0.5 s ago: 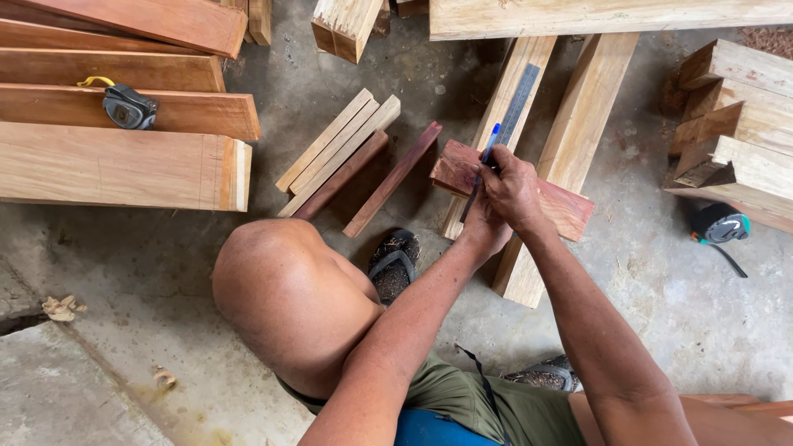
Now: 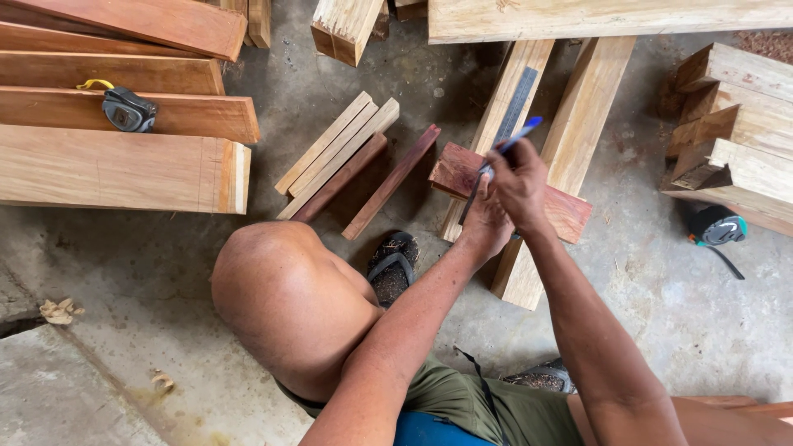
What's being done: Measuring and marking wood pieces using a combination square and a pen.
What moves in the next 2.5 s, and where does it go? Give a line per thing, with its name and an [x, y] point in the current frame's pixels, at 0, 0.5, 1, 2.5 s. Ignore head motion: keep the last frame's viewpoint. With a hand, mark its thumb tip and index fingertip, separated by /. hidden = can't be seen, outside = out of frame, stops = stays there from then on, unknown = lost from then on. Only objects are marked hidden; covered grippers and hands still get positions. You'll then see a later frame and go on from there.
combination square with steel ruler: [503, 136] [505, 137] [505, 136] [483, 110]
blue-capped pen: [511, 141] [554, 195] [509, 127] [550, 189]
left hand: [514, 211]/[524, 181] [513, 214]/[538, 190] [519, 216]/[533, 196] [522, 131]/[506, 129]
right hand: [488, 156]/[494, 157] [540, 206]/[539, 208] [491, 144]/[500, 138] [530, 212]/[552, 176]

